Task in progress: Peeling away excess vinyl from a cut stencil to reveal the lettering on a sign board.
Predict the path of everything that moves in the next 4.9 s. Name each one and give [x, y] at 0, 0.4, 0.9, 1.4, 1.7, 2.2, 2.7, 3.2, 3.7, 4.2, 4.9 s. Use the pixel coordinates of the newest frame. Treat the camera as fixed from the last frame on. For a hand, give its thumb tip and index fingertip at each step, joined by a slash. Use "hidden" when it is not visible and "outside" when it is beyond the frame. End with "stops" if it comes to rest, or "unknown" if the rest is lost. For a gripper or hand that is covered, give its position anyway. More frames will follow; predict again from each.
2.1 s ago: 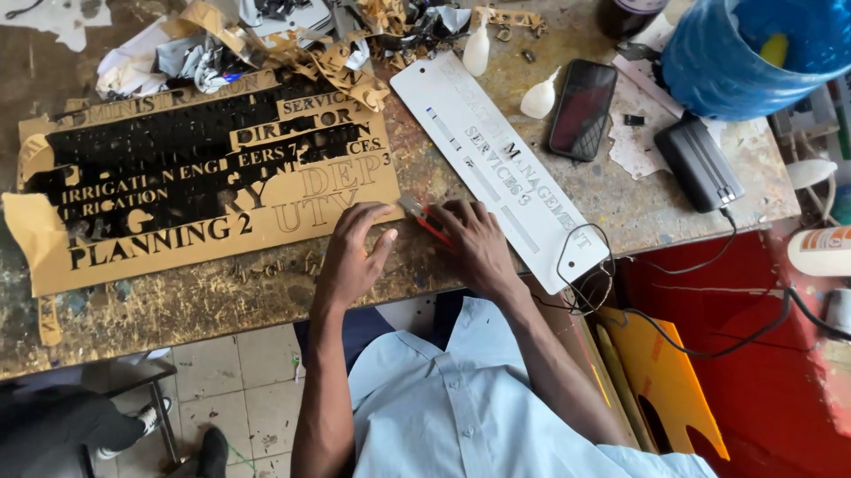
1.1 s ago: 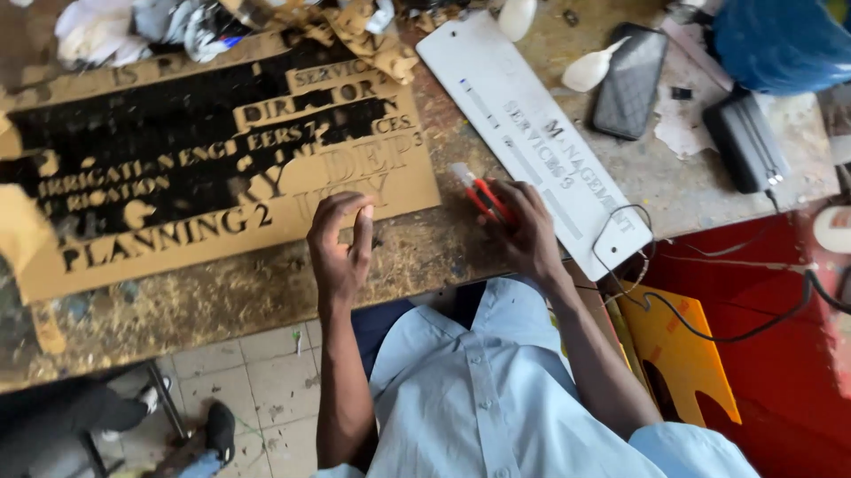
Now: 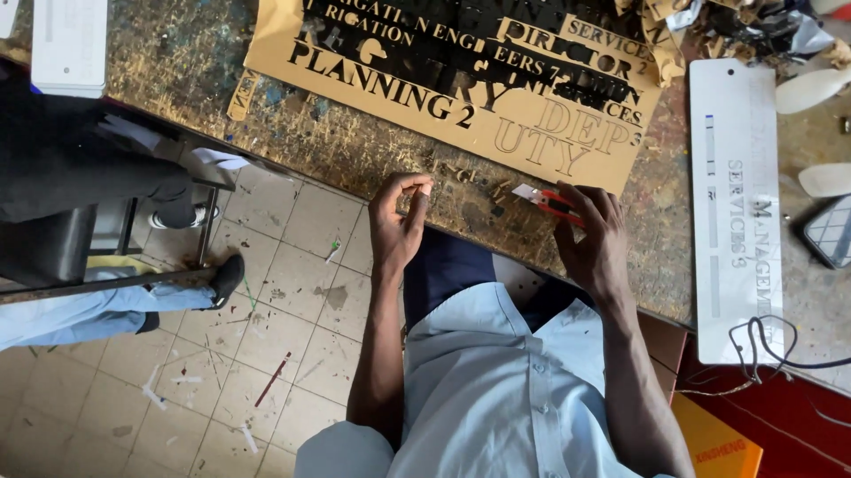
orange utility knife: [553, 204] [544, 203] [583, 207] [641, 207] stops
white lettered sign board: [737, 210] [737, 210] [737, 210] [737, 210] [737, 210] [737, 210] [737, 210] [737, 210] [740, 191] [744, 190] [754, 198]
left hand: [425, 186]/[431, 178] [396, 159]/[397, 145] [402, 159]/[409, 140] [453, 180]/[461, 161] [453, 176]/[459, 164] [473, 174]/[484, 158] [506, 176]/[507, 161] [703, 249]/[712, 235] [722, 260]/[732, 239] [725, 260]/[736, 239] [728, 261]/[739, 240]
right hand: [565, 219]/[559, 185] [555, 215]/[545, 185] [587, 221]/[587, 188] [565, 211]/[570, 182] [532, 209]/[525, 190] [536, 211]/[535, 188] [553, 209]/[552, 189] [742, 230]/[751, 220] [760, 235]/[755, 228] [777, 233]/[770, 221] [743, 272]/[736, 262]

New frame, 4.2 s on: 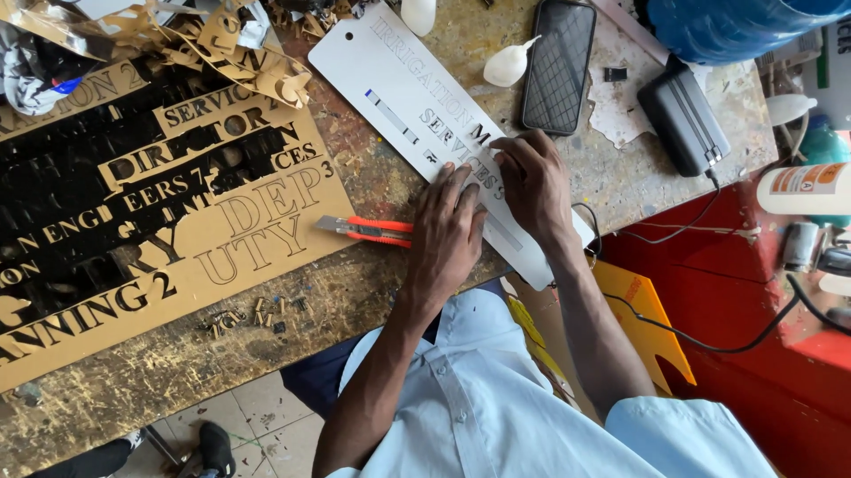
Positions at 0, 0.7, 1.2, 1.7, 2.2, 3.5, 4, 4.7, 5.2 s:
left hand: [484, 213]/[477, 188] [486, 214]/[479, 190] [498, 217]/[486, 183] stops
right hand: [504, 154]/[492, 147] [508, 206]/[497, 201] [512, 167]/[504, 169] [514, 167]/[505, 170] [514, 162]/[505, 155] [526, 177]/[510, 171] [517, 175]/[502, 175] [527, 180]/[516, 181] [514, 168]/[515, 163]

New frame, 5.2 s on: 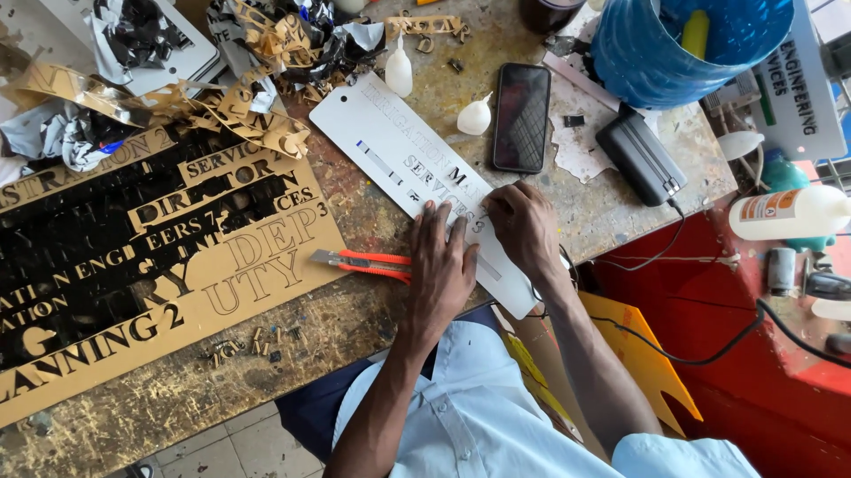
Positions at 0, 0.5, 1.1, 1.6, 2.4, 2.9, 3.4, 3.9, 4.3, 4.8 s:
left hand: [477, 246]/[465, 221] [477, 247]/[465, 221] [479, 250]/[462, 221] [480, 252]/[464, 222] [482, 253]/[461, 222] [481, 251]/[462, 222] [480, 253]/[462, 220] [482, 250]/[461, 219] [456, 250]/[462, 220] [437, 246]/[455, 212]
right hand: [490, 204]/[491, 200] [489, 201]/[490, 197] [492, 212]/[489, 207] [487, 225]/[481, 223] [489, 222]/[483, 220] [493, 223]/[480, 216] [487, 215]/[472, 183] [496, 225]/[475, 207] [498, 256]/[487, 253] [482, 257]/[498, 210]

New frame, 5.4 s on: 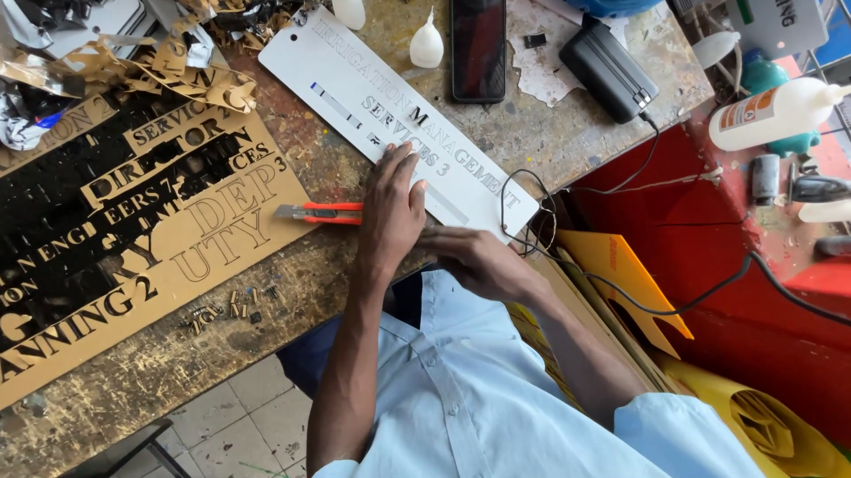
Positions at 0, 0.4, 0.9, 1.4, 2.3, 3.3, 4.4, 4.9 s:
left hand: [422, 183]/[418, 156] [422, 189]/[421, 164] [457, 197]/[438, 161] stops
right hand: [434, 263]/[407, 251] [448, 249]/[427, 228] [473, 149]/[471, 150] [472, 149]/[476, 150] [477, 159]/[469, 157] [480, 165]/[467, 163] [473, 166]/[462, 161] [474, 163]/[459, 154]

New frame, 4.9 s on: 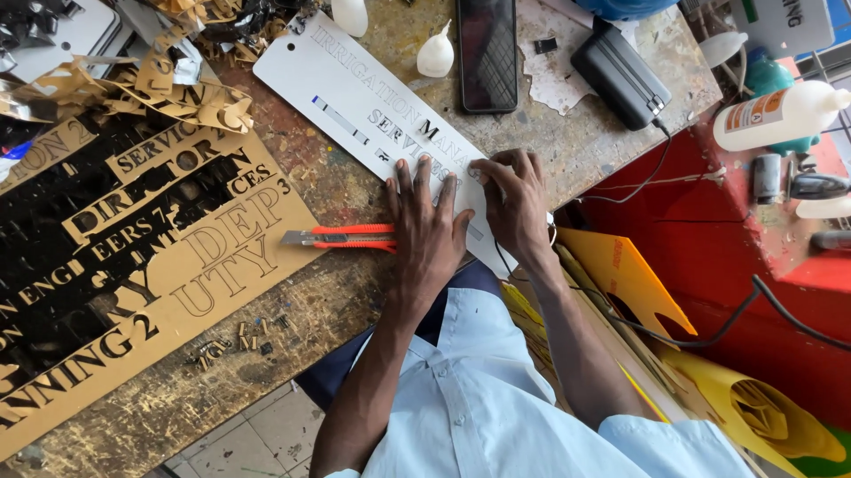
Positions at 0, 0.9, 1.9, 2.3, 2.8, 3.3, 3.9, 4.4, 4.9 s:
left hand: [473, 210]/[454, 178] [475, 210]/[453, 177] [474, 211]/[453, 177] [476, 211]/[454, 178] [474, 210]/[453, 177] [471, 210]/[451, 171] [509, 235]/[498, 233] [532, 253]/[532, 234] [480, 212]/[480, 196]
right hand: [487, 177]/[473, 168] [476, 178]/[470, 176] [474, 173]/[471, 169] [479, 169]/[479, 167] [485, 166]/[486, 166] [517, 184]/[518, 177] [550, 193]/[546, 189] [548, 207]/[547, 197] [497, 183]/[496, 181]

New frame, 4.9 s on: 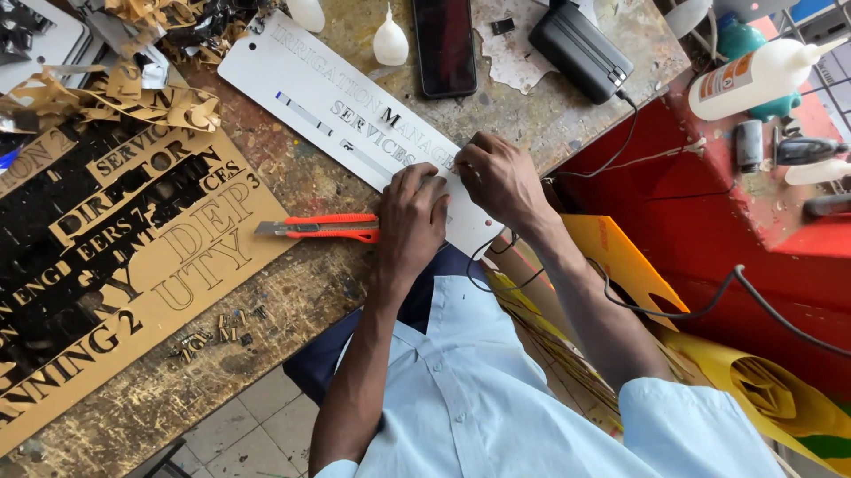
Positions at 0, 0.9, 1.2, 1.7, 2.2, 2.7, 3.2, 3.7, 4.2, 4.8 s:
right hand: [461, 166]/[460, 165] [467, 176]/[457, 174] [467, 172]/[459, 168] [468, 182]/[455, 178] [469, 180]/[458, 174] [466, 176]/[454, 173] [467, 181]/[454, 179] stops

